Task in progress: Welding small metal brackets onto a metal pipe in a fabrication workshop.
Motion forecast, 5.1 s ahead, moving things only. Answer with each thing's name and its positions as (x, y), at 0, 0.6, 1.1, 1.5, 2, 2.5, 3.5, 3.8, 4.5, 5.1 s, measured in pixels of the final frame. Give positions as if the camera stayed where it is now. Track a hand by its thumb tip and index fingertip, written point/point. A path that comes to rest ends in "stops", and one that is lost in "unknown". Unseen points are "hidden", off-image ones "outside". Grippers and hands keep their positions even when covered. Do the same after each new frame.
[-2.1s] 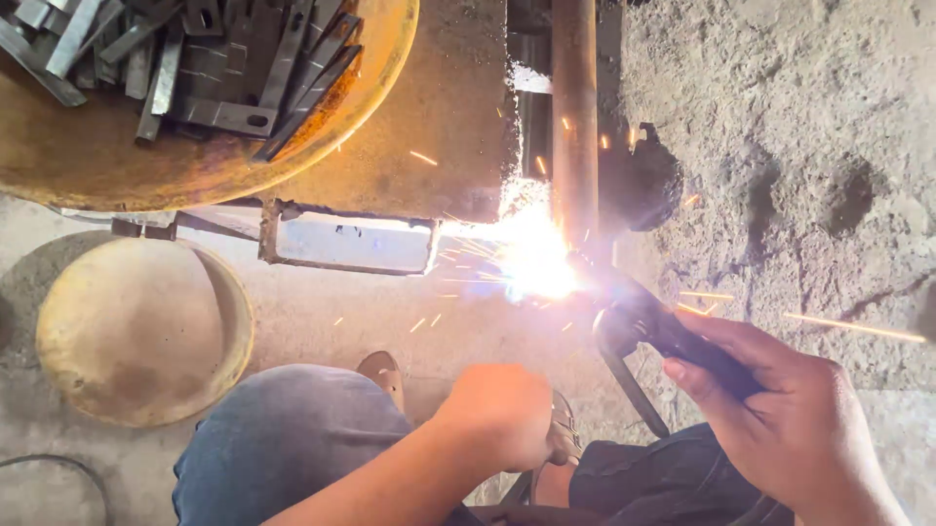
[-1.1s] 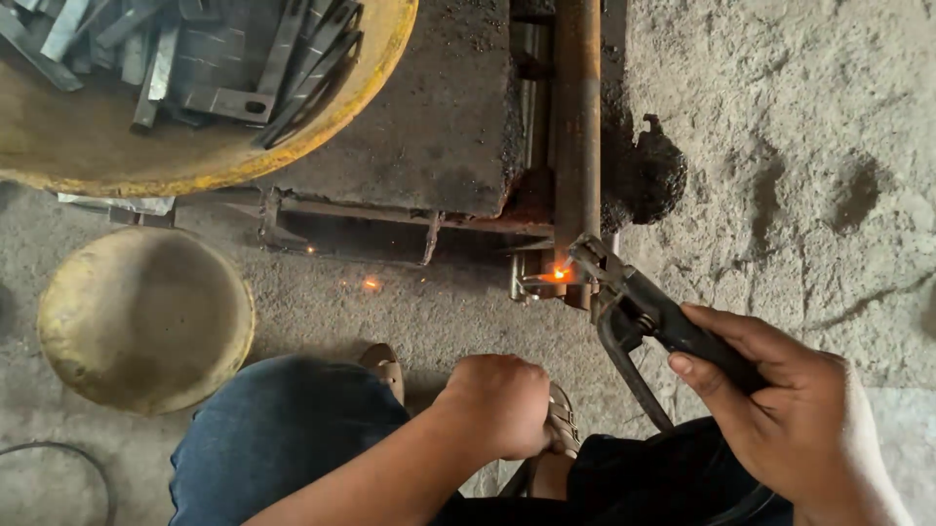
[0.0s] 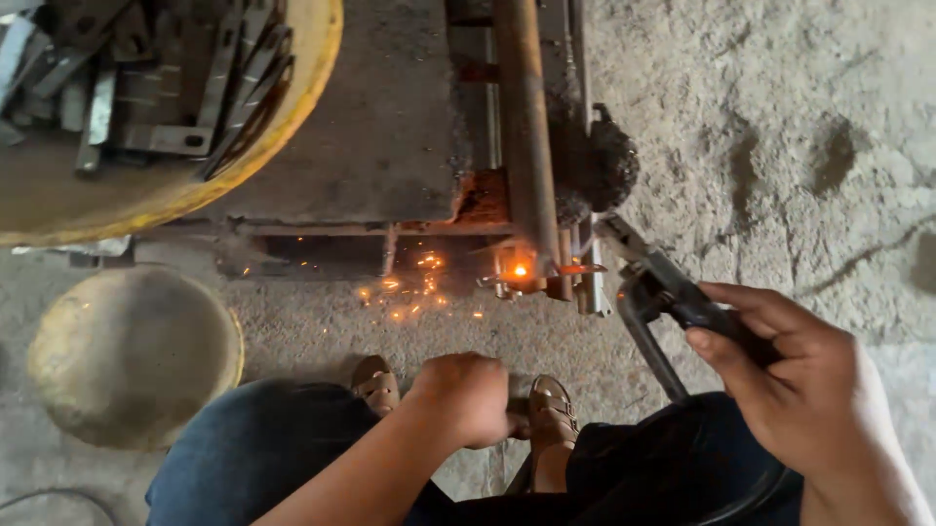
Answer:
black welding electrode holder: (679, 297) (665, 306) (660, 304) (663, 303) (667, 301) (664, 306) (644, 380) (604, 364) (585, 363) (585, 366)
left hand: (515, 433)/(483, 407) (532, 434)/(481, 405) (536, 435)/(478, 408) (528, 429)/(480, 399) (526, 431)/(478, 396) (528, 429)/(479, 398) (530, 469)/(499, 431) (527, 506)/(551, 443) outside/(556, 446) (521, 521)/(554, 454)
right hand: (702, 335)/(707, 294) (683, 339)/(685, 298) (680, 343)/(679, 301) (692, 334)/(694, 293) (687, 339)/(686, 296) (684, 341)/(685, 299) (619, 435)/(642, 348) (556, 405)/(627, 325) (540, 404)/(597, 323) (539, 404)/(598, 320)

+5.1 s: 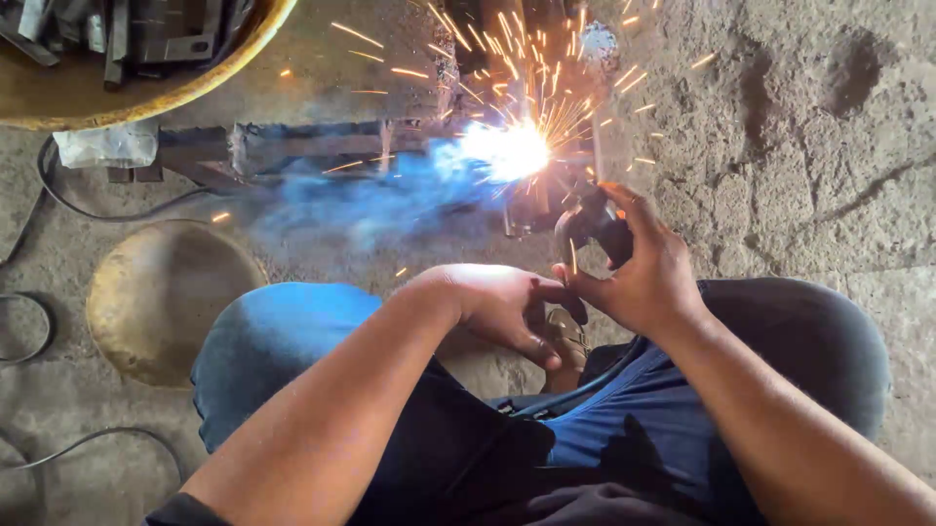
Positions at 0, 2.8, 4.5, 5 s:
long rusty metal pipe: (509, 66) (465, 2) (548, 111) (585, 194)
left hand: (549, 373)/(579, 326) (540, 184)/(528, 188) (566, 230)/(576, 166) unknown
right hand: (558, 271)/(605, 183) (883, 302)/(864, 327) (701, 243)/(695, 183) (667, 243)/(644, 216)

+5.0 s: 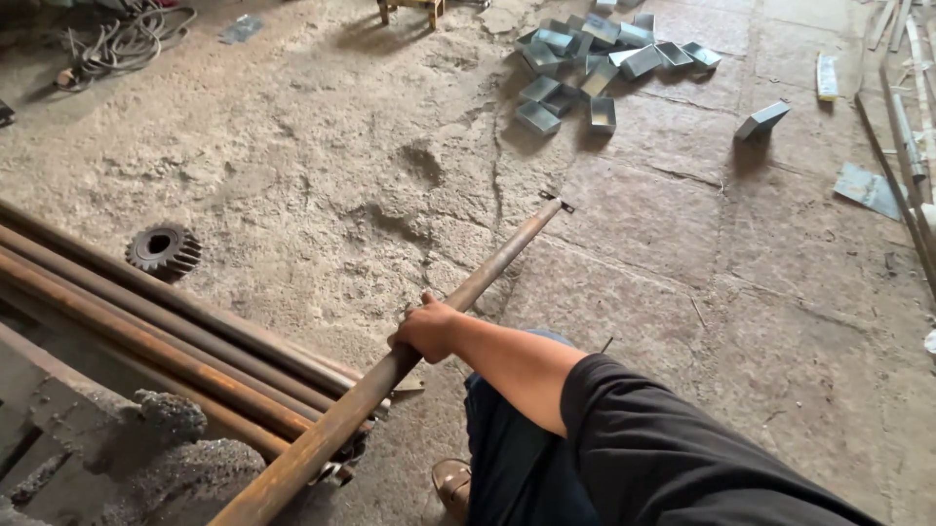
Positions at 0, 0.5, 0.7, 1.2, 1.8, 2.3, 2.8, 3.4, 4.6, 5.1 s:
black welding electrode holder: hidden (579, 352) (579, 352) (579, 352) (579, 352) (579, 352) (579, 352) hidden hidden (617, 320)
long rusty metal pipe: (392, 365) (370, 377) (344, 422) (371, 397) (310, 423) (319, 408) (321, 409) (335, 429) (354, 396) (354, 396)
right hand: (428, 350)/(398, 354) (427, 343)/(404, 336) (419, 381)/(386, 354) (408, 390)/(380, 359) (359, 387)/(343, 384) (367, 364)/(350, 366) (370, 385)/(333, 369) (267, 442)/(259, 450) unknown

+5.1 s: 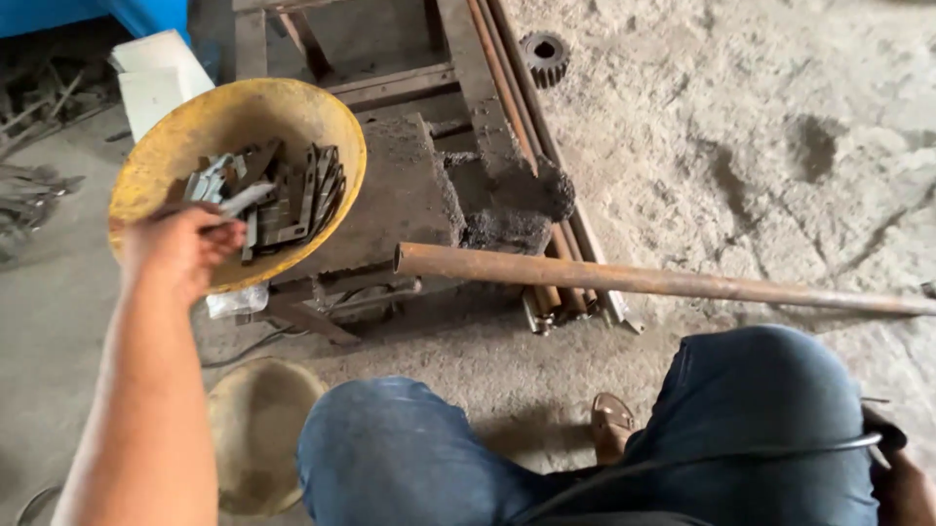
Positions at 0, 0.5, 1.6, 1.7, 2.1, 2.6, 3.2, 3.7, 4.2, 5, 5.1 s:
black welding electrode holder: (886, 441) (868, 337) (517, 300) (518, 296) (511, 298) stops
small silver metal bracket: (246, 199) (372, 265) (454, 248) (460, 247) (465, 245) stops
left hand: (208, 212)/(216, 209) (347, 249)/(342, 245) (441, 275)/(442, 285) (446, 276)/(446, 285) (454, 277)/(453, 288) (454, 275)/(452, 288) (456, 276)/(453, 291) (456, 276)/(453, 291) (456, 279)/(459, 278) (455, 277)/(451, 293) (456, 277)/(454, 291)
right hand: (880, 447)/(868, 447) (891, 321)/(865, 304) (493, 336)/(532, 280) (493, 333)/(531, 280) (490, 334)/(531, 275) (489, 340)/(525, 278) (488, 342)/(525, 279) (488, 343)/(525, 280) (489, 343)/(516, 284) (491, 339)/(527, 281) (491, 340)/(527, 281)

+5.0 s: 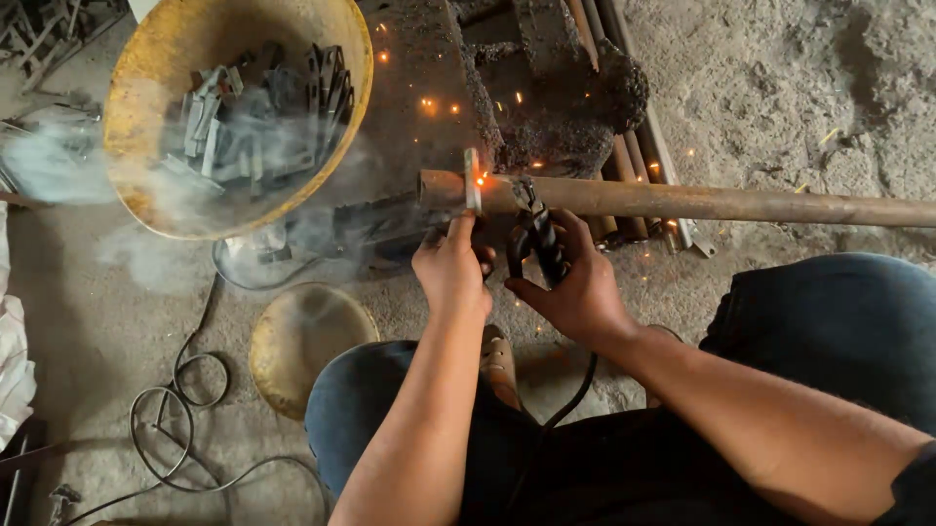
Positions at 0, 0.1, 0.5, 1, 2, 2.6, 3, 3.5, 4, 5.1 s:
black welding electrode holder: (540, 238) (540, 239) (539, 237) (543, 232) (525, 258) (525, 253) (525, 255) stops
small silver metal bracket: (472, 181) (473, 180) (469, 180) (472, 180) (497, 181) stops
left hand: (465, 210)/(462, 230) (466, 211)/(466, 228) (464, 212)/(475, 222) (467, 209)/(477, 219) (593, 311)/(583, 288) (590, 321)/(586, 289) (589, 309)/(586, 283) (581, 313)/(585, 286) (587, 308)/(589, 288) (591, 322)/(577, 314)
right hand: (510, 285)/(555, 210) (510, 287)/(556, 210) (510, 284)/(558, 207) (513, 283)/(562, 205) (545, 277)/(539, 240) (544, 274)/(537, 238) (547, 270)/(542, 237) (543, 277)/(537, 240) stops

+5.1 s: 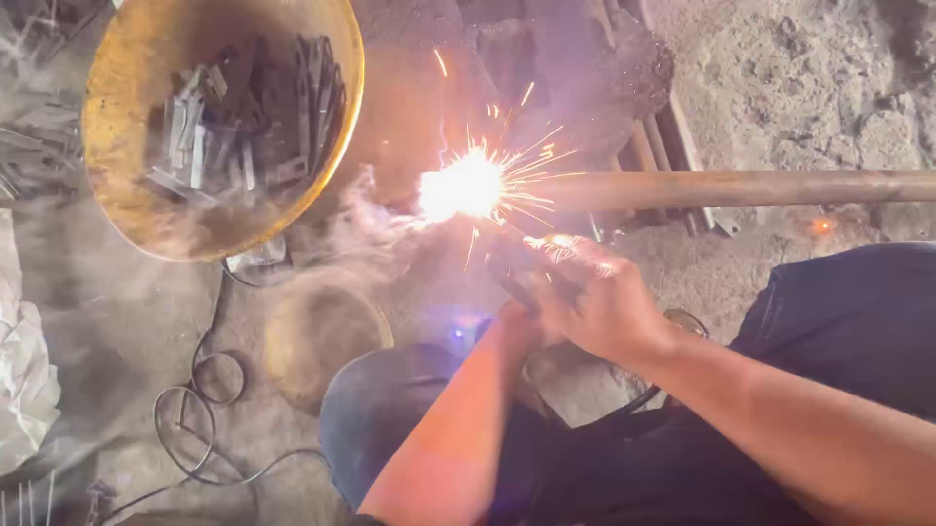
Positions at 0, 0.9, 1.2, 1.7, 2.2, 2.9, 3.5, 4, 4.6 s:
black welding electrode holder: (518, 263) (563, 217) (550, 230) (551, 231) (549, 230) (545, 226) (570, 207) outside outside
left hand: (592, 315)/(578, 305) (596, 320)/(589, 299) (600, 324)/(601, 297) (597, 328)/(600, 310) (596, 337)/(594, 325) (597, 344)/(597, 324) (599, 320)/(594, 285) (627, 387)/(622, 377) (659, 284)/(643, 257)
right hand: (537, 278)/(529, 246) (532, 270)/(574, 181) (520, 283)/(570, 194) (524, 283)/(566, 197) (527, 275)/(568, 190) (517, 280)/(557, 191) (549, 249)/(585, 163) outside/(918, 102) outside

